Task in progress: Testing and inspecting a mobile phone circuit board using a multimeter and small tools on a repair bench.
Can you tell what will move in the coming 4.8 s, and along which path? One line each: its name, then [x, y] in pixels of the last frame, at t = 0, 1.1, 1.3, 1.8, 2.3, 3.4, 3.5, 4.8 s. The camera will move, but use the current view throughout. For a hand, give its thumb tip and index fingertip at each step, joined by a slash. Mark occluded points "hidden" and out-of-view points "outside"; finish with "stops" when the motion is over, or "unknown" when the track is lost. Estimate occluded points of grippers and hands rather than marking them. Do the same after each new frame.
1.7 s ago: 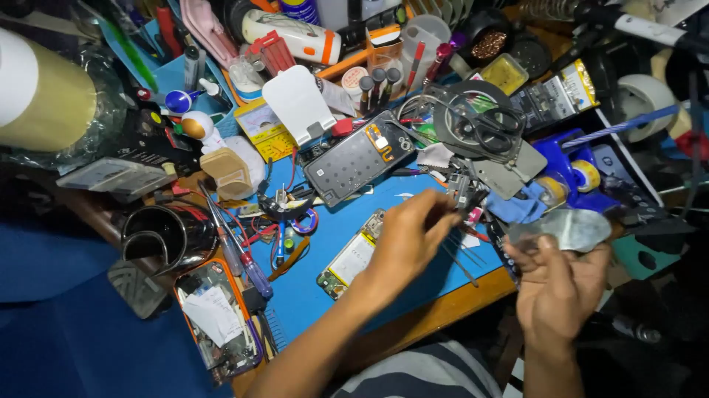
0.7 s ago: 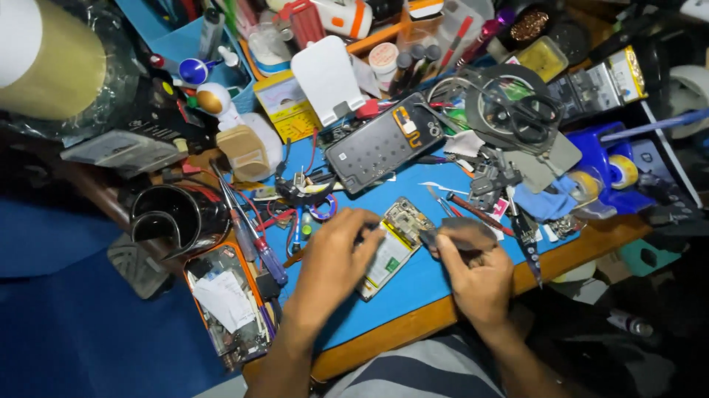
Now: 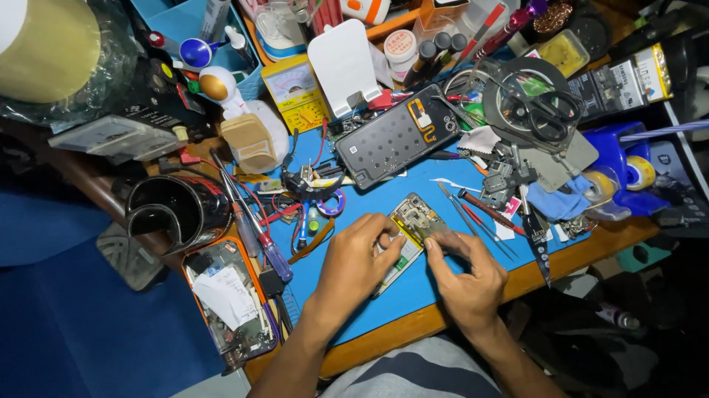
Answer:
thin metal pry sheet: [449, 242] [439, 247] [434, 252] [454, 224] [459, 211] [456, 212] [455, 211] [475, 206]
opened phone body with battery: [401, 243] [402, 242] [402, 242] [401, 241] [403, 242] [410, 230] stops
left hand: [403, 240]/[394, 241] [401, 239]/[391, 242] [401, 239]/[393, 242] [399, 239]/[395, 235] [399, 238]/[397, 234] [419, 234]/[420, 235] stops
right hand: [429, 244]/[439, 233] [426, 245]/[436, 238] [419, 245]/[426, 238] [431, 233]/[433, 232] [430, 233]/[432, 225] [435, 230]/[435, 221] [436, 231]/[436, 222] [446, 224]/[447, 218]

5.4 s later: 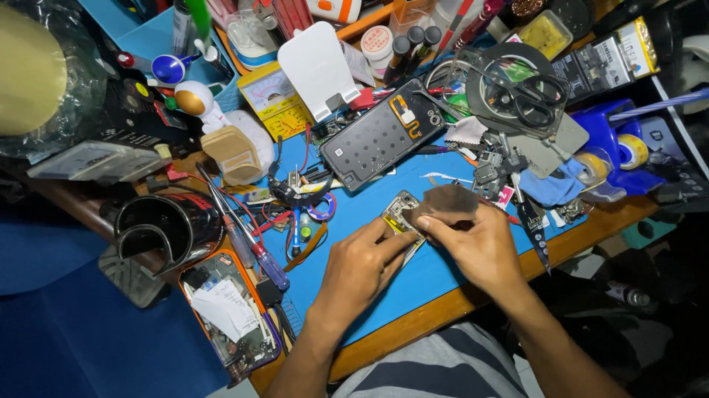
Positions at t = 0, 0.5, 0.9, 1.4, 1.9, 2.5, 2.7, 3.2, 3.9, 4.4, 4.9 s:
thin metal pry sheet: [446, 205] [424, 201] [421, 200] [422, 197] [421, 201] [433, 188] [470, 186] [505, 193] [502, 165] [502, 172] [502, 172]
opened phone body with battery: [398, 232] [394, 234] [395, 245] [389, 249] [390, 249] [392, 246] [395, 244] [399, 245] [398, 245] [403, 237] [399, 236]
left hand: [404, 243]/[414, 242] [403, 244]/[413, 242] [397, 235]/[405, 232] [383, 225]/[383, 220] [383, 224]/[383, 219] [383, 223]/[388, 214] [380, 231]/[394, 217] [379, 235]/[396, 225] [385, 238]/[397, 217] [411, 246]/[408, 220] [422, 259]/[426, 235]
right hand: [420, 216]/[422, 207] [406, 213]/[413, 215] [408, 211]/[412, 214] [412, 211]/[410, 206] [410, 213]/[406, 208] [411, 210]/[411, 205] [433, 202]/[439, 199] [477, 218]/[499, 203] [504, 203]/[525, 180] [496, 234]/[499, 219] [485, 238]/[488, 215]

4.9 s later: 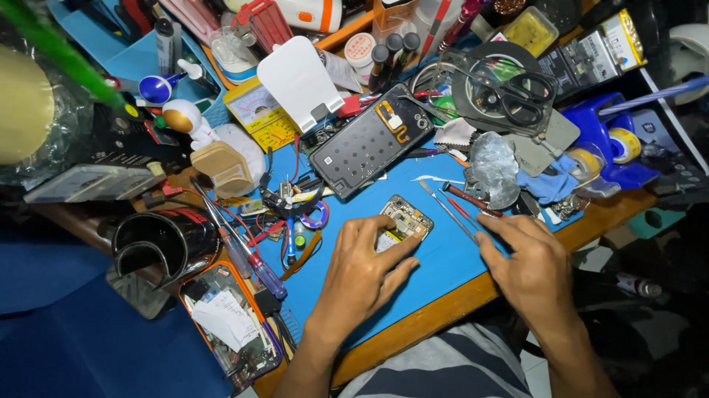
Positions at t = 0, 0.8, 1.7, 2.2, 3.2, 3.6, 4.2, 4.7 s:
phone circuit board: [409, 219] [409, 219] [409, 219] [409, 219] [410, 221] [408, 222] [402, 224] [367, 216]
red-handled tweezers: [464, 214] [514, 231] [505, 252] [503, 253] [496, 253] [498, 256] [527, 257] [504, 214]
left hand: [416, 262]/[419, 238] [420, 264]/[417, 235] [432, 264]/[423, 243] [429, 270]/[431, 237] [436, 272]/[411, 265] [435, 253]/[397, 205] [423, 243]/[388, 210] [388, 233]/[349, 207]
right hand: [479, 237]/[481, 214] [503, 245]/[501, 238] [472, 246]/[493, 239] [473, 246]/[493, 239] [464, 249]/[482, 242] [467, 252]/[484, 245] [505, 253]/[523, 247] [484, 221]/[488, 187]

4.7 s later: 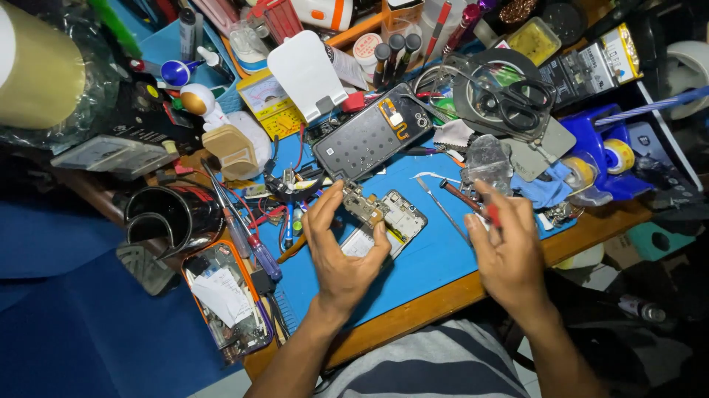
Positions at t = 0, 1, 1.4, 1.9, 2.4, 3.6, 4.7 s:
opened phone body with battery: [382, 235] [382, 235] [382, 235] [382, 235] [382, 235] [360, 246] [375, 258]
phone circuit board: [361, 207] [344, 207] [347, 210] [351, 208] [359, 208] [373, 215] [367, 208]
red-handled tweezers: [491, 212] [467, 196] [458, 200] [456, 189] [446, 199] stops
slim metal blade tool: [443, 210] [443, 210] [443, 210] [438, 183] [431, 188] stops
left hand: [378, 223]/[342, 193] [360, 221]/[319, 195] [363, 220]/[323, 194] [366, 219]/[329, 192] [376, 222]/[343, 191] [380, 242]/[350, 198] [339, 210]/[380, 200]
right hand: [473, 219]/[479, 187] [463, 209]/[455, 198] [441, 223]/[441, 217] [459, 207]/[452, 201] [451, 213]/[443, 212] [390, 266]/[373, 227] [395, 234]/[395, 217]

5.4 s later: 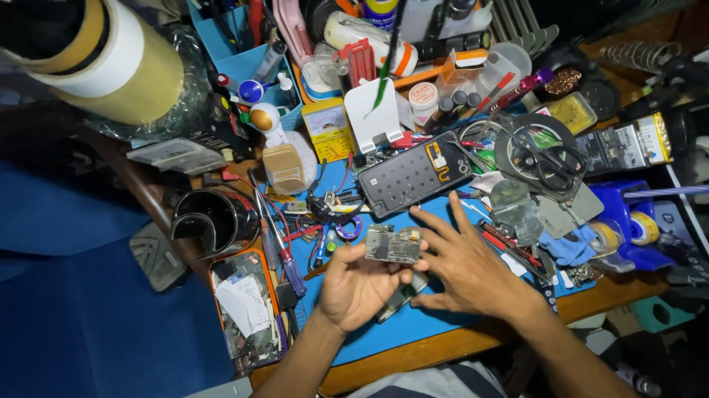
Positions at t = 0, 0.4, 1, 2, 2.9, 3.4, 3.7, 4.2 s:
opened phone body with battery: [401, 293] [399, 277] [413, 240] [394, 241] stops
phone circuit board: [393, 245] [343, 240] [380, 255] [429, 274] [423, 279] [416, 280] [413, 282] [412, 284]
left hand: [367, 245]/[405, 234] [313, 246]/[350, 227] [346, 259]/[372, 239] [404, 259]/[407, 273] [390, 250]/[387, 248] [307, 171]/[312, 169] [311, 224]/[318, 206] [328, 226]/[327, 199]
right hand: [411, 306]/[402, 258] [409, 299]/[399, 243] [403, 266]/[403, 215] [438, 283]/[449, 244] [419, 293]/[423, 256] [418, 300]/[418, 258] [419, 294]/[424, 256] [422, 286]/[427, 255]

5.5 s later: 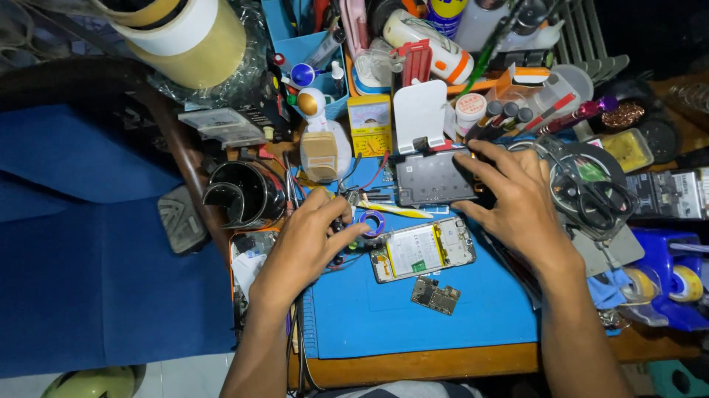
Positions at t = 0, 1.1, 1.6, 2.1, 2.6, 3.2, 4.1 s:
blue-handled cutters: hidden hidden [306, 163] [305, 180] [319, 196] [317, 202] [319, 202]
black wristwatch: [341, 216] [295, 164] [288, 177] [282, 197] [265, 192] [223, 186] [242, 183]
tan block: [319, 155] [319, 155] [333, 152] stops
left hand: [362, 230]/[344, 224] [291, 175]/[301, 173] [293, 181]/[300, 179] [292, 201]/[291, 201] [270, 202]/[254, 184] [226, 195]/[226, 161] [256, 182]/[243, 162]
right hand: [462, 202]/[458, 158] [459, 202]/[457, 157] [416, 211]/[422, 183] [308, 198]/[319, 180] [331, 205]/[322, 187] [335, 210]/[333, 199] [344, 215]/[341, 204]

